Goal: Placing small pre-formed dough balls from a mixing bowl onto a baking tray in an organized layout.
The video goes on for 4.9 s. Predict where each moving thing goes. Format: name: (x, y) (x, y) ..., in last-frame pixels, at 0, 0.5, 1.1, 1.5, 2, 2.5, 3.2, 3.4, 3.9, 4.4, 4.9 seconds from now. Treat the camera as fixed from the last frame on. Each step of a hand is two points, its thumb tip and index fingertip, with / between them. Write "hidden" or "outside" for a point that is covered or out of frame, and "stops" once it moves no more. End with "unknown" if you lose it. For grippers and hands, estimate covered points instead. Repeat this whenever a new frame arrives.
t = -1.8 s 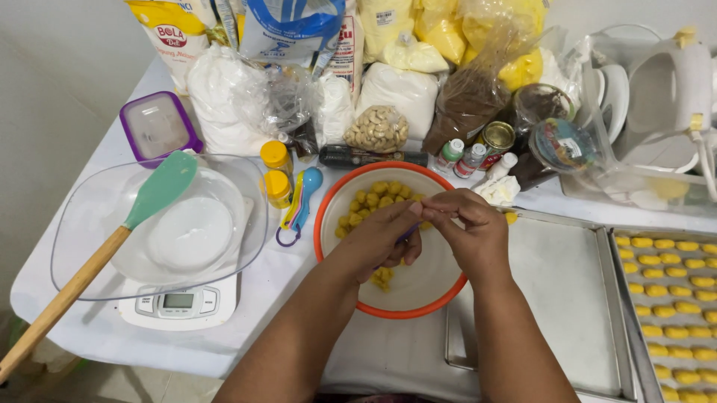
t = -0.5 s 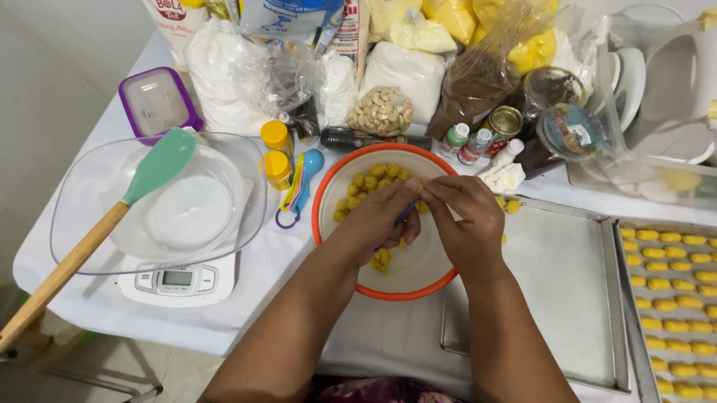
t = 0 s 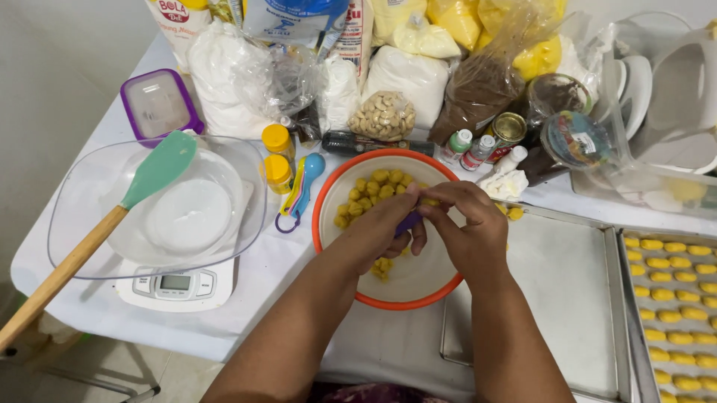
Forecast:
purple measuring spoon: (408, 222) (382, 193) (381, 193) (411, 149) (408, 168) (409, 166) (412, 174) (418, 181) (413, 195) (408, 209) (407, 205)
yellow dough lump: (382, 266) (382, 266) (382, 266) (382, 266) (390, 251) (419, 221) (391, 258) stops
yellow dough ball: hidden hidden hidden hidden hidden hidden hidden (435, 211) (431, 196) (427, 194) (426, 191)
left hand: (415, 185)/(431, 219) (377, 168)/(405, 173) (376, 168)/(401, 168) (413, 148)/(422, 149) (403, 171)/(412, 168) (402, 166)/(414, 166) (407, 174)/(419, 175) (412, 182)/(423, 185) (421, 196)/(432, 206) (421, 192)/(436, 196) (424, 193)/(424, 210)
right hand: (422, 204)/(426, 190) (533, 173)/(516, 161) (562, 180)/(541, 169) (404, 250)/(398, 236) (403, 260)/(394, 238) (422, 231)/(418, 214) (423, 238)/(408, 229) (442, 208)/(432, 192) (432, 207)/(435, 184) (425, 206)/(436, 177) (439, 197)/(440, 188)

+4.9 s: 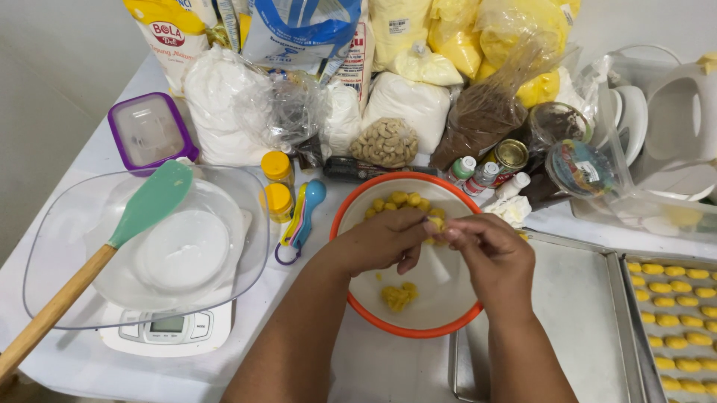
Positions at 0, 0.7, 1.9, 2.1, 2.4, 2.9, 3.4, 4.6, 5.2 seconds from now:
purple measuring spoon: (414, 238) (412, 234) (417, 243) (417, 242) (419, 246) (419, 245) (419, 224) (402, 206) (398, 206)
yellow dough ball: (435, 224) (433, 220) (437, 228) (434, 227) (440, 232) (441, 234) (507, 205) hidden hidden
left hand: (433, 226)/(432, 243) (426, 205)/(433, 231) (429, 220)/(445, 228) (428, 221)/(445, 229) (434, 220)/(449, 236) (438, 213)/(444, 251) (424, 193)/(429, 230) (403, 179)/(423, 199) (398, 179)/(422, 194)
right hand: (448, 231)/(449, 221) (437, 241)/(448, 213) (443, 231)/(447, 219) (442, 229)/(442, 219) (434, 239)/(442, 219) (428, 245)/(442, 215) (523, 207)/(517, 203) (429, 305)/(405, 278) (433, 282)/(428, 283)

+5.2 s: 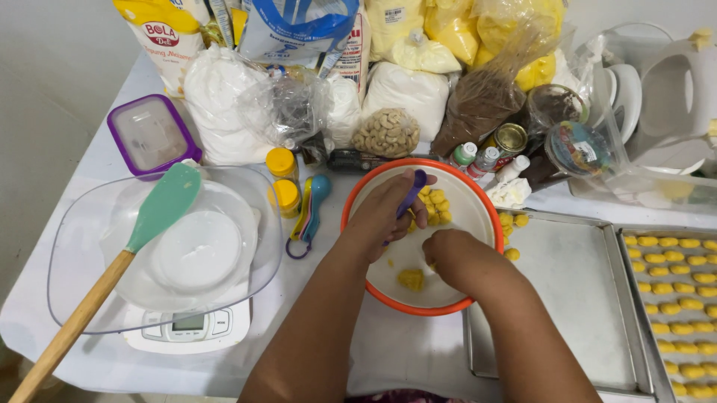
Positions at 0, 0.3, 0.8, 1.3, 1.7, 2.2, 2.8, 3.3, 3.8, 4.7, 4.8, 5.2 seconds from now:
purple measuring spoon: (410, 195) (398, 183) (402, 186) (430, 211) (427, 216) (423, 222) (422, 225) (428, 227) (433, 228) stops
yellow dough ball: hidden hidden (430, 223) (452, 206) (442, 211) (445, 205) (447, 205) (449, 209) stops
left hand: (410, 169)/(432, 181) (395, 162)/(420, 164) (400, 167)/(423, 172) (434, 189)/(440, 198) (439, 205)/(448, 211) (437, 201)/(450, 199) (440, 204)/(456, 200) (449, 212)/(461, 218) (448, 207)/(462, 215) (450, 208)/(460, 224) (448, 206)/(460, 219) (454, 212)/(464, 221)
right hand: (443, 266)/(438, 267) (403, 263)/(396, 264) (434, 229)/(424, 215) (447, 218)/(452, 188) (437, 216)/(441, 206) (470, 205)/(465, 186) (457, 216)/(466, 190) (452, 217)/(454, 211) (457, 213)/(460, 206) (452, 215)/(459, 207) (461, 209)/(461, 205) (457, 210)/(459, 207)

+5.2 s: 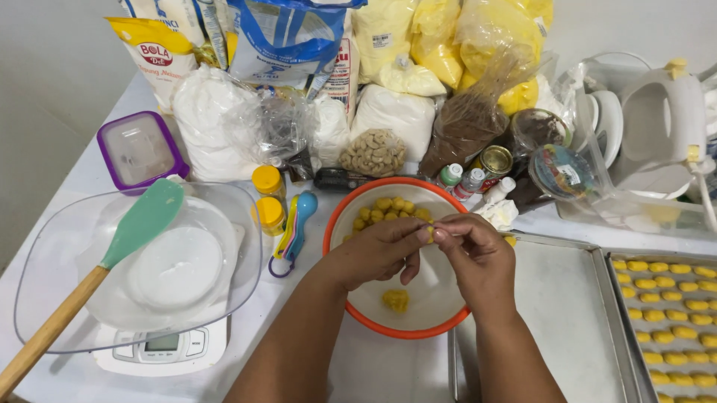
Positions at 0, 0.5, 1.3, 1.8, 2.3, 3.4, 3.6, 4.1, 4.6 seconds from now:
purple measuring spoon: (411, 249) (408, 250) (398, 222) (382, 203) (385, 206) (398, 211) (397, 210) (392, 202) (404, 215)
yellow dough lump: (395, 300) (395, 300) (395, 300) (395, 300) (396, 294) (427, 233) (437, 236) (452, 251) (427, 276)
yellow dough ball: (430, 233) (432, 234) (544, 222) hidden hidden hidden hidden hidden hidden
yellow dough ball: hidden hidden hidden hidden hidden hidden hidden (416, 218) (437, 235)
left hand: (429, 233)/(441, 243) (426, 219)/(435, 247) (400, 194)/(416, 212) (381, 183)/(402, 186) (386, 189)/(406, 190) (432, 234)/(417, 203) (429, 234)/(420, 207) (422, 217)/(419, 207) (434, 229)/(429, 218)
right hand: (434, 231)/(436, 229) (421, 239)/(431, 224) (557, 229)/(554, 209) (413, 286)/(404, 271) (409, 301)/(400, 281) (416, 245)/(430, 219) (426, 245)/(435, 224) (463, 233)/(449, 239) (425, 242)/(430, 219)

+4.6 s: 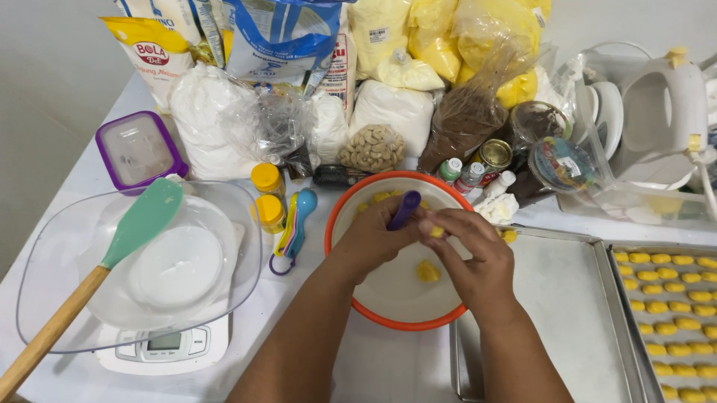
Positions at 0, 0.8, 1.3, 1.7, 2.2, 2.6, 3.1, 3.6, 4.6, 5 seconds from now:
purple measuring spoon: (403, 210) hidden hidden (401, 243) (404, 243) (407, 243) (410, 242) (410, 243) (402, 229) (409, 248)
yellow dough ball: (436, 231) (425, 220) (421, 209) (427, 217) (430, 221) (432, 224) (431, 224) (431, 223) (419, 210) (425, 218)
small yellow dough scrap: hidden hidden (451, 225) (402, 285) stops
left hand: (433, 224)/(428, 214) (433, 224)/(441, 225) (414, 205)/(424, 215) (418, 212)/(431, 223) (423, 225)/(437, 237) (431, 225)/(442, 240) (420, 212)/(435, 233) (423, 220)/(440, 226) (408, 195)/(423, 218) (425, 223)/(436, 238)
right hand: (424, 238)/(429, 214) (429, 228)/(433, 219) (463, 220)/(454, 216) (437, 238)/(445, 216) (431, 231)/(430, 221) (437, 230)/(440, 220) (428, 236)/(441, 215) (432, 233)/(440, 218) (446, 248)/(449, 237) (430, 233)/(429, 222)

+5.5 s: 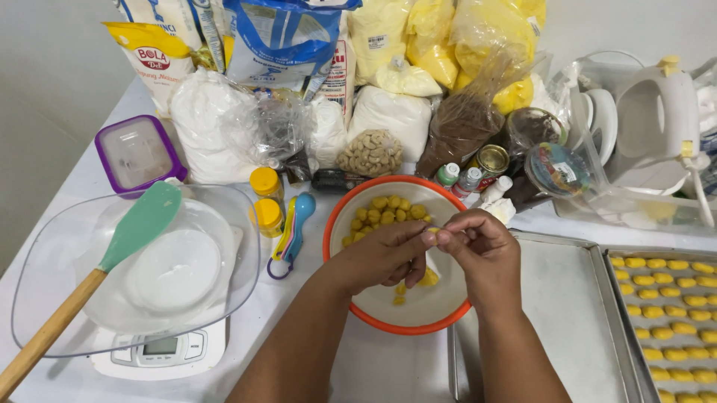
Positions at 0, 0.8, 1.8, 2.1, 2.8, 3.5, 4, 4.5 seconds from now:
purple measuring spoon: (409, 250) (411, 247) (404, 223) (394, 215) (397, 215) (400, 212) (396, 203) (404, 217)
yellow dough lump: (428, 278) (428, 278) (428, 278) (422, 276) (415, 273) (408, 270) (426, 234) (419, 227)
left hand: (431, 234)/(442, 248) (423, 217)/(431, 247) (406, 201)/(428, 216) (397, 194)/(416, 203) (399, 195)/(419, 207) (400, 198)/(419, 207) (407, 201)/(411, 206) (435, 234)/(422, 215)
right hand: (439, 232)/(450, 229) (429, 234)/(435, 216) (526, 214)/(529, 203) (430, 272)/(420, 258) (398, 295)/(394, 292) (417, 281)/(409, 263) (413, 254)/(420, 216) (418, 242)/(424, 220)

